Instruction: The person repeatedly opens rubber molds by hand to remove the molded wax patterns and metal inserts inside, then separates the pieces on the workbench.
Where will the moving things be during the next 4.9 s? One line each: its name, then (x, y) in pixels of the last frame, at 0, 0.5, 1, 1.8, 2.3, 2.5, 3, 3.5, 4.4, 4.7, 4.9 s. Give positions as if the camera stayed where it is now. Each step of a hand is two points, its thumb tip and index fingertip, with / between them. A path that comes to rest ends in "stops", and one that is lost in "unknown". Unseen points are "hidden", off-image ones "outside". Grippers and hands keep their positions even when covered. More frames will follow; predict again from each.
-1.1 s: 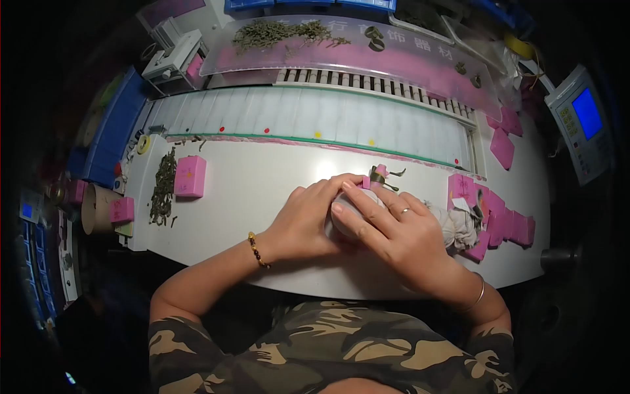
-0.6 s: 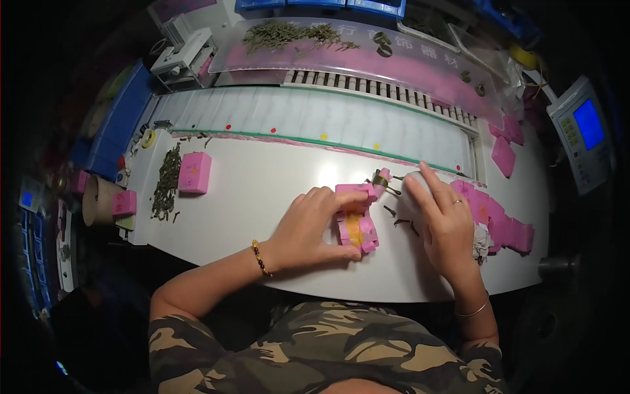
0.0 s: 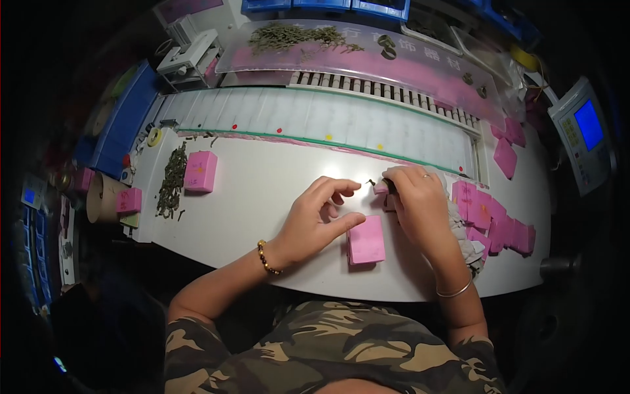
green wax ring pattern: (387, 184) (386, 199) (375, 204) (386, 180) (367, 169) (383, 178) (392, 195) (394, 186) (414, 57) (399, 49) (390, 44)
pink mold insert with yellow sleeve: (396, 189) (401, 204) (389, 208) (394, 191) (450, 188) (417, 204) hidden hidden (416, 177) (411, 168) (405, 169)
pink mold insert with yellow tip: (380, 188) (370, 200) (359, 207) (363, 194) (366, 186) (364, 186) (355, 188) (348, 191) hidden hidden hidden
left hand: (357, 222)/(358, 194) (370, 194)/(379, 191) (385, 222)/(389, 183) (372, 177)/(386, 169) (352, 151)/(371, 156) (387, 190)/(381, 168) (373, 201)/(373, 199) (376, 209)/(378, 167) (423, 71)/(414, 53) (410, 55)/(400, 36) (401, 27)/(388, 19)
right hand: (393, 196)/(389, 181) (395, 212)/(397, 194) (385, 212)/(388, 199) (382, 202)/(398, 187) (473, 192)/(461, 173) (435, 174)/(412, 176) (410, 183)/(402, 197) (409, 181)/(404, 191) (406, 178)/(411, 156) (406, 171)/(405, 152) (403, 173)/(400, 156)

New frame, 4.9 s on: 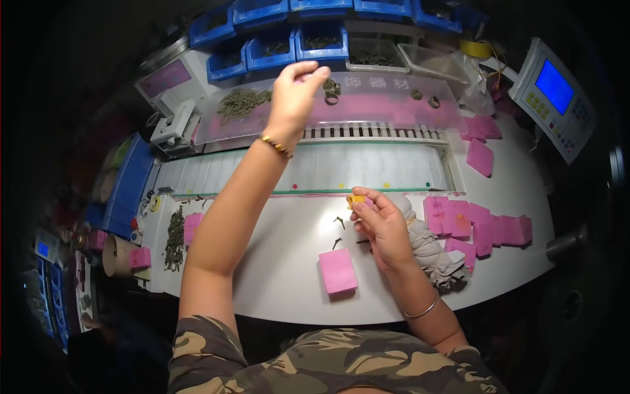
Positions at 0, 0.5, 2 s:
pink mold insert with yellow sleeve: (358, 202) (360, 226) (349, 244)
pink mold insert with yellow tip: hidden (323, 226) (334, 246)
left hand: (327, 73)/(318, 68) (324, 228)/(329, 216) (341, 259)/(332, 230)
right hand: (355, 206)/(353, 191) (362, 233)/(362, 214) (355, 251)/(358, 237)

